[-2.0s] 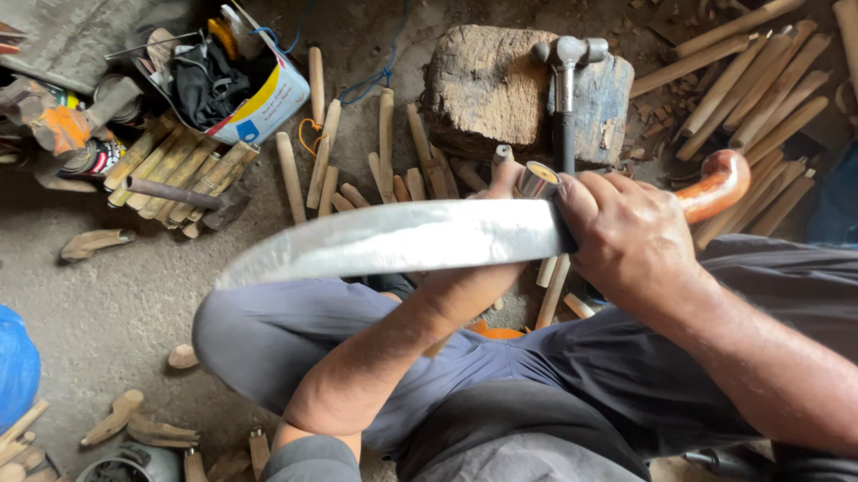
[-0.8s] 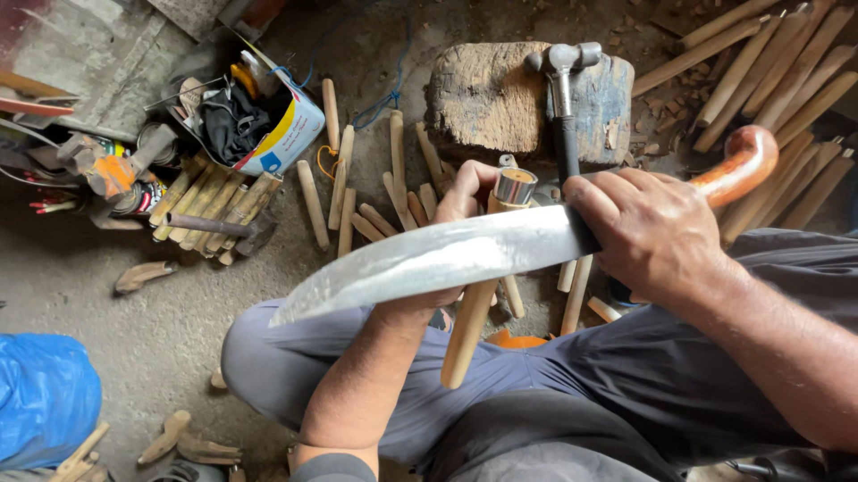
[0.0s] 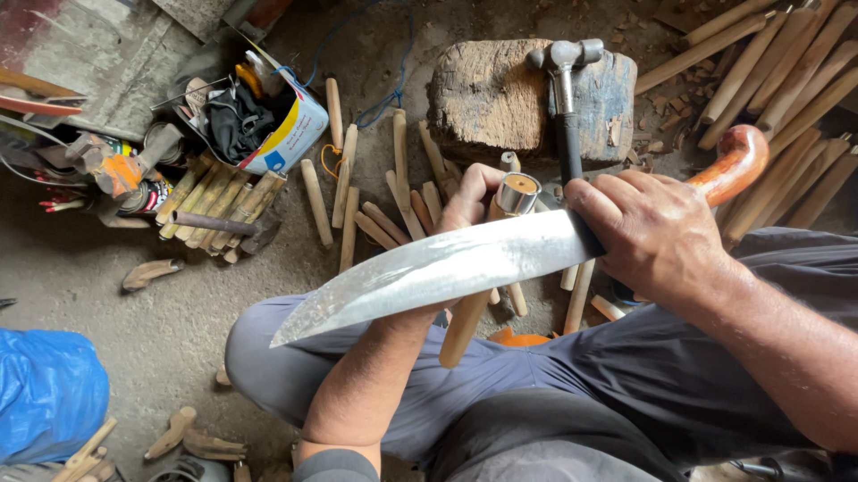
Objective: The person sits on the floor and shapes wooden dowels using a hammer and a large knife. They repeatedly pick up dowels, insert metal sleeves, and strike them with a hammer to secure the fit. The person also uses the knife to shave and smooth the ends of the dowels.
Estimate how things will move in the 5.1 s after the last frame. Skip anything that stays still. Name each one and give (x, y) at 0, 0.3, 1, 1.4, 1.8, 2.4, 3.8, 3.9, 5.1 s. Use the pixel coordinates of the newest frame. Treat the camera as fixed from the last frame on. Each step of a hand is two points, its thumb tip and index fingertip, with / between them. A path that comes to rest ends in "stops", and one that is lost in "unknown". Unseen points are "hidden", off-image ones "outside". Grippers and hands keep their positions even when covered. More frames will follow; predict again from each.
large knife with orange handle: (523, 249) (513, 254) (487, 253) (639, 103) (509, 158) (516, 236) (601, 118) (504, 157) (628, 118)
wooden dowel with metal sleeve: (479, 284) (475, 286) (492, 279) (486, 274) (486, 263) (480, 272) (493, 257) (489, 267) (483, 269)
left hand: (510, 247)/(516, 197) (523, 249)/(515, 200) (541, 236)/(526, 207) (515, 226)/(505, 196) (477, 183)/(510, 168) (525, 235)/(525, 198) (534, 215)/(537, 191) (533, 217)/(542, 196) (503, 220)/(501, 199)
right hand: (593, 234)/(576, 194) (593, 250)/(571, 196) (567, 236)/(556, 199) (609, 168)/(602, 162) (614, 207)/(595, 175) (588, 228)/(572, 190) (580, 203)/(573, 190) (597, 214)/(576, 183) (603, 177)/(590, 175)

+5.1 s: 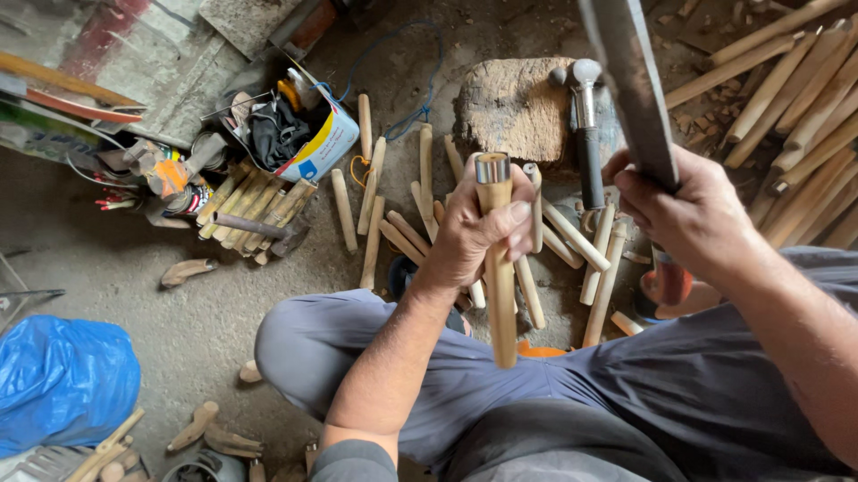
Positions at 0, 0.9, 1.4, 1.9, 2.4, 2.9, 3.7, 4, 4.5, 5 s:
large knife with orange handle: (643, 120) (624, 247) (615, 246) stops
wooden dowel with metal sleeve: (499, 261) (436, 227) (441, 210) (439, 223) (457, 197) (761, 71) hidden hidden hidden hidden
pale wooden dowel with dark patch: (575, 237) (575, 237) (575, 237) (575, 237) (575, 237) (575, 237) (575, 237) (575, 237) (526, 211) (518, 239)
wooden dowel with stepped tip: (534, 208) (534, 208) (534, 208) (534, 208) (534, 208) (534, 208) (534, 208) (534, 208) (534, 208) (489, 207)
left hand: (520, 213)/(519, 196) (424, 174)/(418, 125) (407, 159)/(429, 107) (400, 161)/(413, 93) (397, 147)/(387, 131) (343, 158)/(347, 134) (338, 167)/(345, 159) (337, 171)/(342, 172) (345, 185)/(348, 180) (371, 185)/(370, 179)
right hand: (618, 180)/(606, 180) (605, 235)/(601, 238) (598, 241)/(600, 242) (637, 205)/(647, 207) (502, 250)/(493, 214) (742, 97)/(735, 103) (598, 228)/(603, 215) (542, 246)/(571, 201) (538, 246)/(545, 219) (512, 261)/(521, 224)

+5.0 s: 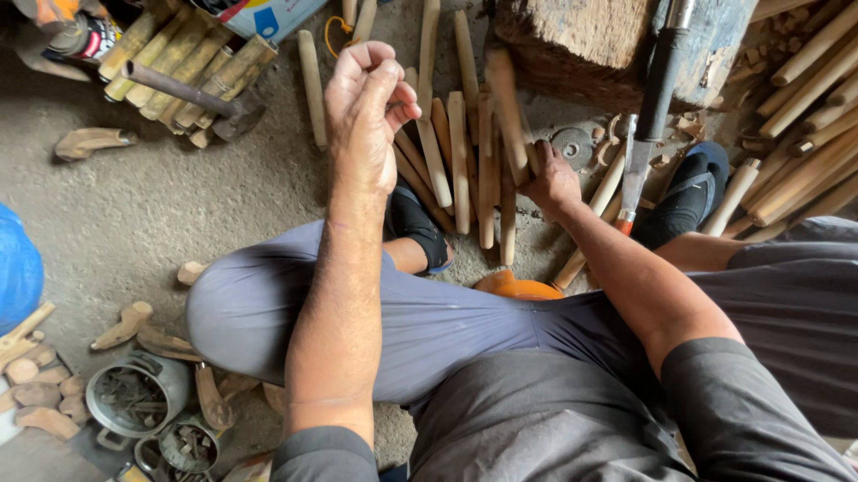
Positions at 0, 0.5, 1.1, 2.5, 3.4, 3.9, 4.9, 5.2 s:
large knife with orange handle: (633, 185) (633, 185) (633, 185) (633, 185) (633, 185) (633, 185) (835, 92) outside
ball-peen hammer with black grip: (670, 47) (670, 47) (670, 47) (670, 47) (642, 32) (748, 85) (744, 118) (744, 118)
pale wooden dowel with dark patch: (536, 163) (519, 197) (498, 114) outside outside outside outside outside
wooden dowel with stepped tip: (509, 118) (529, 161) (530, 142) (575, 124) (552, 131) stops
left hand: (392, 62)/(391, 52) (414, 79)/(411, 71) (484, 81)/(477, 52) outside outside outside outside outside
right hand: (518, 186)/(539, 144) (512, 187)/(525, 155) (521, 180)/(485, 140) (543, 147)/(550, 120) (618, 115)/(647, 77) (739, 103)/(763, 93) (772, 150)/(750, 159) (745, 121)/(739, 114)

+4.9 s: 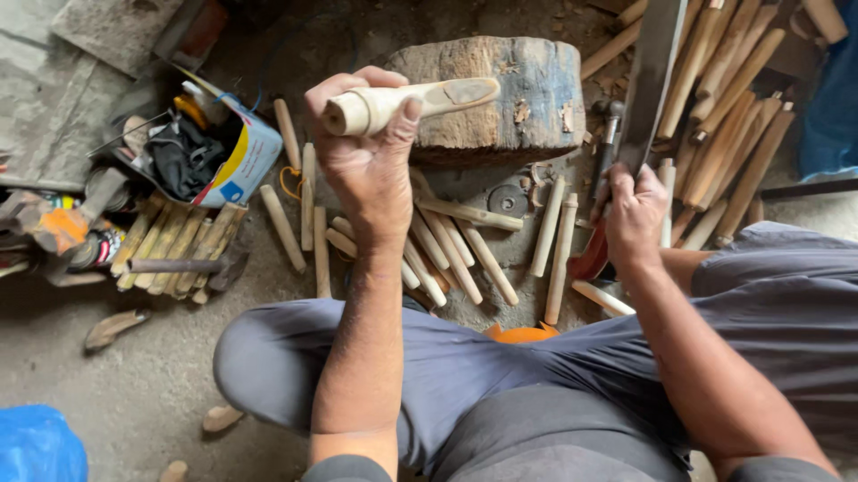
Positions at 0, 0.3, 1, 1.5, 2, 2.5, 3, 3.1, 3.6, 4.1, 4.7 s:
large knife with orange handle: (642, 107) (530, 77) (415, 94) (439, 75) (413, 86) (467, 59) (473, 81) (441, 93) (432, 77) (456, 65) (453, 75)
pale wooden dowel with dark patch: (409, 103) (417, 118) (432, 125) (428, 129) (427, 130) (432, 135) (438, 143) (438, 142) (426, 131) (427, 133) (420, 123)
left hand: (419, 107)/(374, 96) (442, 118)/(403, 106) (446, 139)/(398, 130) (438, 139)/(388, 131) (428, 148)/(388, 138) (435, 160)/(398, 154) (438, 170)/(411, 158) (440, 166)/(411, 148) (428, 151)/(396, 145) (426, 158)/(395, 147) (406, 145)/(367, 122)
right hand: (619, 163)/(608, 175) (553, 166)/(549, 161) (495, 189)/(495, 167) (503, 181)/(506, 176) (502, 190)/(497, 170) (518, 176)/(515, 173) (514, 181)/(518, 180) (505, 185)/(507, 174) (499, 189)/(496, 177) (510, 178)/(512, 173) (507, 188)/(506, 179)

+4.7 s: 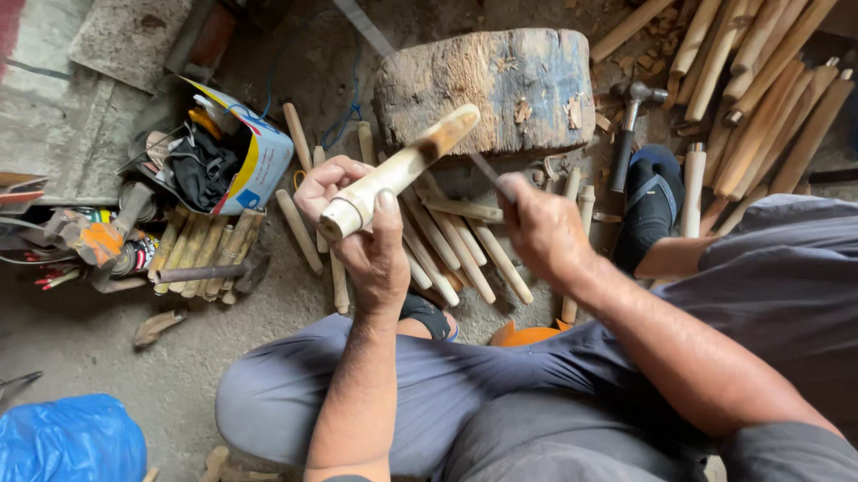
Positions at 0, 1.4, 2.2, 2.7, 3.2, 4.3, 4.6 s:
large knife with orange handle: (436, 110) (405, 149) (403, 137) (525, 163) (734, 153) (718, 143) (699, 161)
pale wooden dowel with dark patch: (399, 171) (392, 170) (401, 165) (368, 193) (479, 184) (593, 228) (565, 234)
left hand: (386, 197)/(345, 174) (380, 180)/(349, 195) (406, 192)/(356, 176) (408, 172)/(386, 158) (493, 221)/(479, 204) (577, 256)/(568, 236) (549, 251)/(536, 212)
right hand: (509, 205)/(507, 196) (506, 217)/(504, 202) (515, 214)/(507, 198) (522, 203)/(524, 210) (686, 145)/(671, 158) (677, 166)/(670, 173) (675, 174)/(668, 181)

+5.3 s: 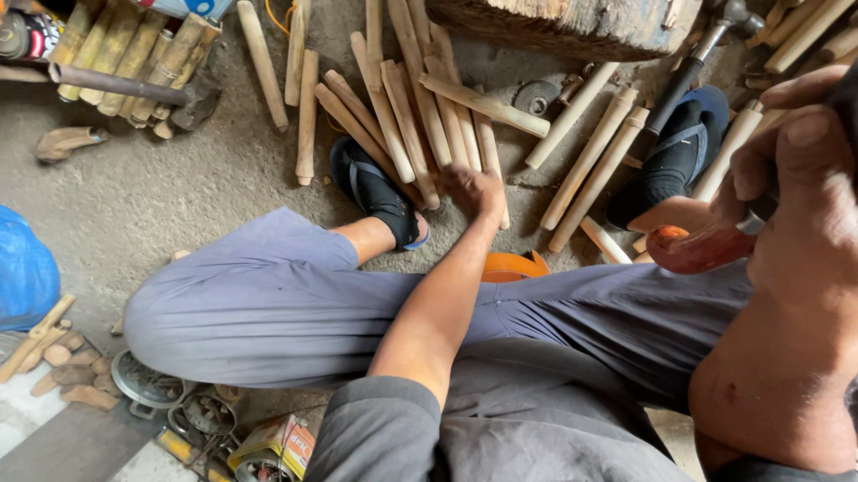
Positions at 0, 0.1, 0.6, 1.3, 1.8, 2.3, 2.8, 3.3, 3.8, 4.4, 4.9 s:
large knife with orange handle: (845, 114) (832, 104) (792, 95) (799, 82) (830, 68) (748, 66) (710, 89) outside outside outside outside
long tan wooden dowel: (449, 118) (449, 118) (453, 115) (467, 117) (485, 155) hidden hidden hidden hidden (664, 109) (753, 100)
wooden dowel with stepped tip: (492, 163) (492, 163) (492, 163) (492, 163) (513, 176) (524, 325) (560, 435) hidden hidden (630, 144) (778, 144)
left hand: (491, 169)/(463, 163) (488, 182)/(443, 185) (499, 159)/(471, 158) (508, 168)/(480, 165) (520, 190)/(510, 180) (507, 275)/(512, 215) (521, 297)/(523, 235) (560, 254)/(569, 186) (536, 221)/(561, 162) (502, 200)/(508, 144) (467, 142)/(434, 103)
right hand: (801, 124)/(772, 135) (787, 123)/(758, 133) (746, 119)/(724, 127) (738, 112)/(721, 126) (734, 119)/(708, 125) (662, 170)/(652, 161) (621, 211)/(626, 153) (625, 168)/(647, 113) outside outside outside

